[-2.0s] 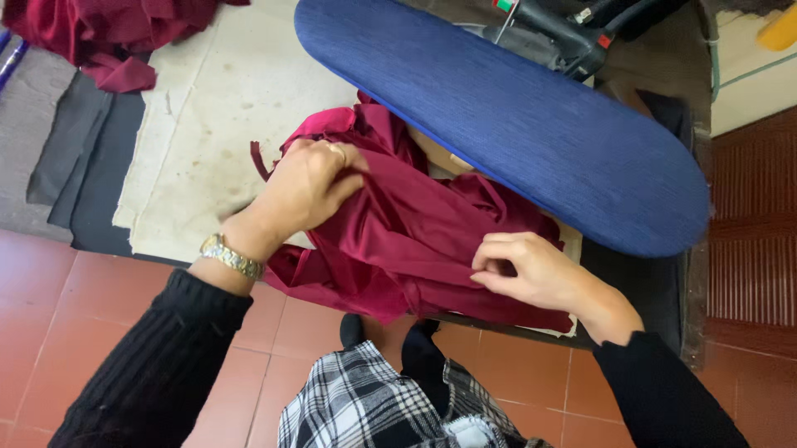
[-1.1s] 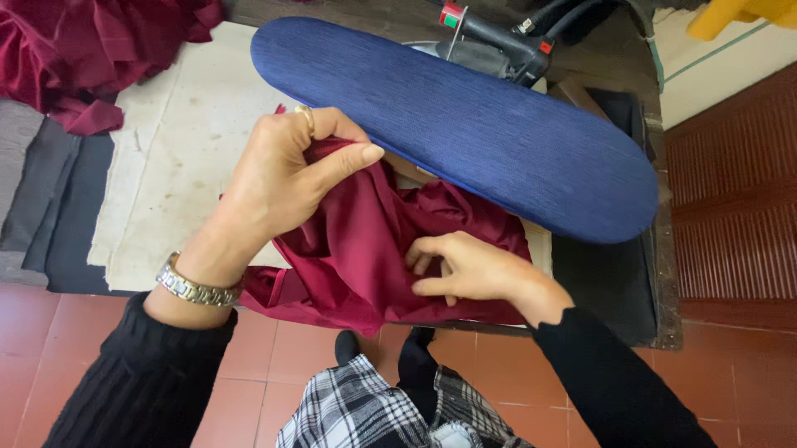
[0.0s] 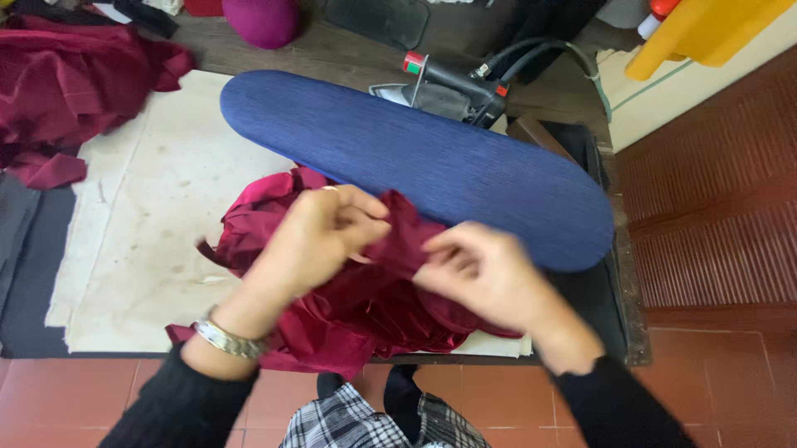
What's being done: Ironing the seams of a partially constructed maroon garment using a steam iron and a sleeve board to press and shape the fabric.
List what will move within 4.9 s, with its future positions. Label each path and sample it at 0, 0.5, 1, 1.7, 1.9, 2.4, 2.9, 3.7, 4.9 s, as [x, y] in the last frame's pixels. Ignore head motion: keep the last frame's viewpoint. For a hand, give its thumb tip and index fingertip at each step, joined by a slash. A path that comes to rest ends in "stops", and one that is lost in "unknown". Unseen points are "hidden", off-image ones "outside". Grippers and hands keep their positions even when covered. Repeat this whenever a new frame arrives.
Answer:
maroon satin garment: [355, 286] [440, 303] [546, 319] [422, 265] [426, 268] [424, 269] [421, 261] [431, 227] [418, 231]
left hand: [389, 236]/[387, 219] [467, 242]/[524, 237] [482, 258]/[507, 254] [397, 305]/[393, 254] [428, 254]/[423, 250] [406, 233]/[413, 233] [393, 189]/[401, 196] [410, 94]/[408, 100] [394, 194]/[372, 209]
right hand: [424, 284]/[428, 255] [632, 281]/[639, 251] outside [585, 215]/[581, 214] [588, 217]/[584, 216] [590, 220]/[580, 212] [580, 207]/[576, 209] [564, 183]/[569, 200] [483, 180]/[465, 182]

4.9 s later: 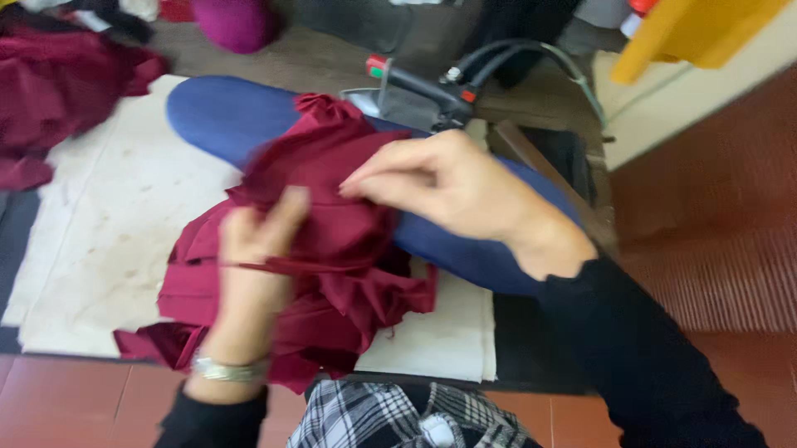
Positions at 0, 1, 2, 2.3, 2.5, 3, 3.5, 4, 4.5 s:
maroon satin garment: [318, 243] [161, 241] [221, 284] [238, 292] [211, 314] [180, 313] [164, 301] [171, 283] [426, 291]
left hand: [309, 202]/[294, 216] outside/[14, 66] [123, 232]/[129, 235] [161, 277]/[169, 278] [148, 278]/[168, 279] [59, 239]/[95, 244] [94, 213]/[63, 193] [58, 126]/[10, 131] [237, 10]/[193, 18]
right hand: [358, 191]/[342, 193] [370, 226]/[355, 180] [285, 233]/[275, 232] [263, 382]/[271, 377] [246, 283]/[239, 271] [286, 296]/[273, 288] [291, 326]/[288, 309] [336, 292]/[345, 292] [759, 262]/[724, 293]

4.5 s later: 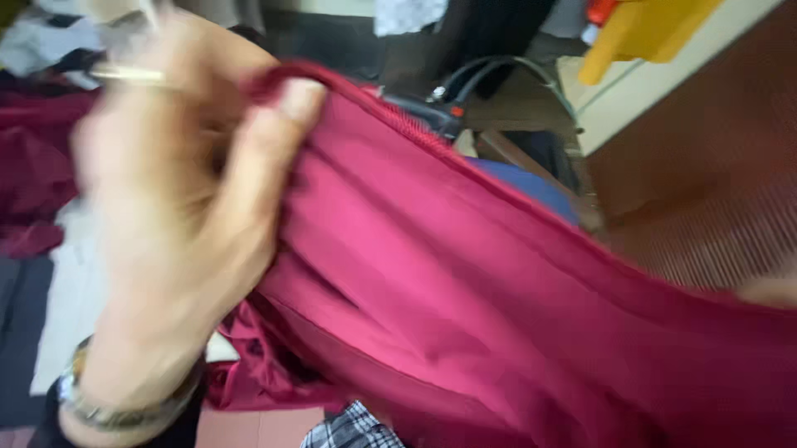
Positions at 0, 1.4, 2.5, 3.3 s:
maroon satin garment: [473, 292] [431, 232] [413, 250] [423, 262]
steam iron with black handle: [421, 116] [421, 116] [421, 116] [484, 87]
left hand: [307, 84]/[272, 96] [539, 254]/[534, 218] [558, 283]/[550, 230] [585, 269]/[561, 222]
right hand: [736, 224]/[712, 254] [567, 219]/[574, 225] [473, 112]/[466, 104] [498, 52]/[506, 68]

